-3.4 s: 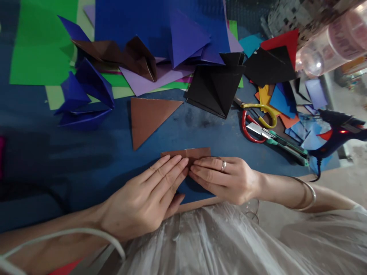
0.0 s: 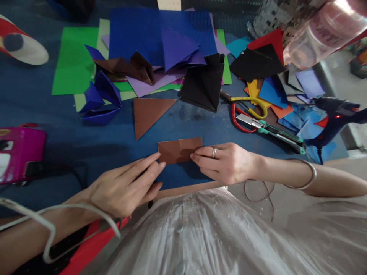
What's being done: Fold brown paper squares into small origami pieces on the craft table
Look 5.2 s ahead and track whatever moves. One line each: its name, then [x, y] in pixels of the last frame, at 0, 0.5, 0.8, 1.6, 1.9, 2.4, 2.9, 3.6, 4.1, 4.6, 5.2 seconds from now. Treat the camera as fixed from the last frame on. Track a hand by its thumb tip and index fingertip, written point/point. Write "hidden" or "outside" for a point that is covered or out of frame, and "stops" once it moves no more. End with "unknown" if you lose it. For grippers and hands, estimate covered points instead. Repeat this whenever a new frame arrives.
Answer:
brown origami paper square: [181, 150] [180, 151] [181, 152] [179, 155] [179, 146] [168, 133] [170, 138] [178, 140] [176, 139] stops
left hand: [160, 176]/[168, 168] [155, 176]/[164, 171] [157, 176]/[162, 172] [181, 133]/[187, 117] [176, 156]/[186, 115] [167, 127]/[172, 110] [167, 131]/[177, 110] [167, 158]/[182, 156] [169, 168]/[175, 169] [168, 168]/[170, 167] [171, 170]/[177, 159]
right hand: [201, 167]/[201, 166] [212, 166]/[209, 165] [213, 161]/[210, 164] [190, 153]/[182, 157] [186, 152]/[184, 153] [189, 149]/[184, 145] [188, 157]/[183, 155] [190, 160]/[192, 161] [182, 156]/[189, 153] [180, 146]/[194, 150] [179, 145]/[193, 150]

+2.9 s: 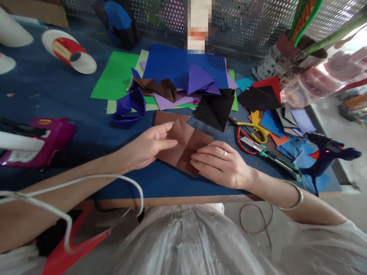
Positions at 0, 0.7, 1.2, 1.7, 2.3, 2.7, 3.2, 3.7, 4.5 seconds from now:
left hand: [184, 141]/[194, 125] [179, 166]/[192, 165] [179, 175]/[184, 177] [178, 175]/[179, 174] [180, 177]/[187, 168] [184, 175]/[189, 167] [184, 173]/[188, 165] [184, 172]/[188, 165] [186, 176]/[188, 166]
right hand: [197, 167]/[193, 165] [198, 170]/[199, 172] [192, 165]/[198, 164] [190, 156]/[201, 162] [189, 155]/[201, 162] [190, 155]/[201, 162] [190, 158]/[199, 156] [195, 156]/[198, 147] [191, 162]/[195, 150]

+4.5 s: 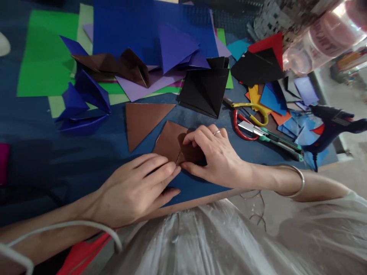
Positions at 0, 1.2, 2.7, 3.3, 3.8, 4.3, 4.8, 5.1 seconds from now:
brown origami paper square: [178, 147] [178, 148] [182, 155] [183, 154] [182, 154] [177, 154] stops
left hand: [180, 184]/[181, 169] [174, 192]/[175, 181] [177, 173]/[179, 173] [177, 164]/[178, 158] [179, 169]/[180, 168] [177, 182]/[181, 174] [180, 193]/[181, 176] [182, 194]/[182, 178]
right hand: [184, 162]/[187, 147] [207, 155]/[191, 148] [200, 184]/[190, 182] [198, 184]/[189, 181] [197, 182]/[190, 180] [198, 183]/[189, 181] [197, 183]/[189, 181] [199, 173]/[187, 174]

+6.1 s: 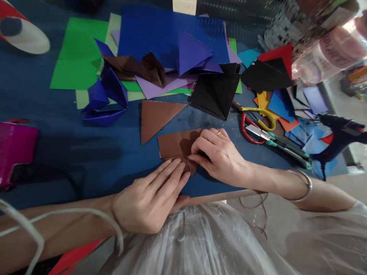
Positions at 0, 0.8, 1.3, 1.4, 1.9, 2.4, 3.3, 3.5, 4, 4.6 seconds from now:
left hand: [187, 192]/[188, 174] [188, 198]/[191, 174] [183, 198]/[189, 174] [182, 197]/[190, 175] [186, 196]/[190, 176] [185, 196]/[193, 175] [189, 200]/[193, 177] [188, 201]/[193, 176] [187, 200]/[194, 176] [189, 196]/[186, 178]
right hand: [189, 152]/[195, 154] [189, 151]/[194, 152] [189, 152]/[193, 153] [189, 152]/[193, 153] [190, 152]/[193, 152] [190, 152]/[193, 153] [190, 156]/[195, 147] [198, 147]/[199, 139] [206, 151]/[197, 152] [193, 193]/[192, 179]

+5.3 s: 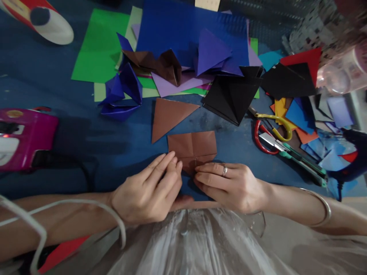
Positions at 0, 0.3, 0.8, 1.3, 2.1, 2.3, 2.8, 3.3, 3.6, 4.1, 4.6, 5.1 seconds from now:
brown origami paper square: [193, 152] [193, 151] [193, 152] [193, 151] [199, 158] [197, 154] [201, 161] [202, 162] [200, 150] [201, 154] [198, 155] [201, 156]
left hand: [189, 193]/[184, 170] [189, 190]/[179, 164] [189, 195]/[193, 182] [193, 205]/[192, 178] [181, 155]/[191, 141] [187, 150]/[194, 128] [192, 164]/[196, 130] [193, 153]/[189, 127] [190, 143]/[179, 131] [191, 146]/[187, 138] [179, 155]/[191, 148] [188, 174]/[205, 154]
right hand: [198, 196]/[201, 187] [201, 190]/[200, 187] [200, 193]/[203, 189] [201, 188]/[206, 189] [215, 160]/[209, 147] [202, 158]/[213, 126] [220, 146]/[223, 121] [214, 161]/[214, 140] [200, 179]/[205, 151] [214, 162]/[200, 152] [213, 165]/[201, 163] [210, 177]/[210, 174]

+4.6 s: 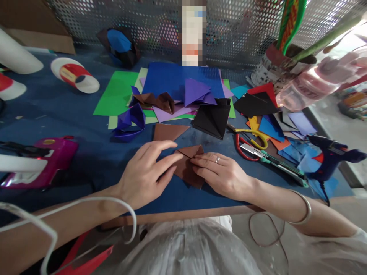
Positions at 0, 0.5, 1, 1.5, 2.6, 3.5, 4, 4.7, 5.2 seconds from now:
left hand: [174, 165]/[183, 158] [183, 184]/[196, 164] [180, 191]/[196, 187] [182, 194]/[195, 190] [185, 193]/[196, 179] [183, 188]/[190, 179] [185, 193]/[189, 182] [189, 198]/[196, 181] [190, 204]/[195, 181]
right hand: [203, 172]/[193, 172] [201, 184]/[203, 183] [207, 178]/[205, 182] [201, 180]/[202, 178] [193, 167]/[200, 166] [195, 163]/[202, 167] [194, 162]/[202, 166] [194, 161]/[201, 165] [191, 165]/[202, 159]

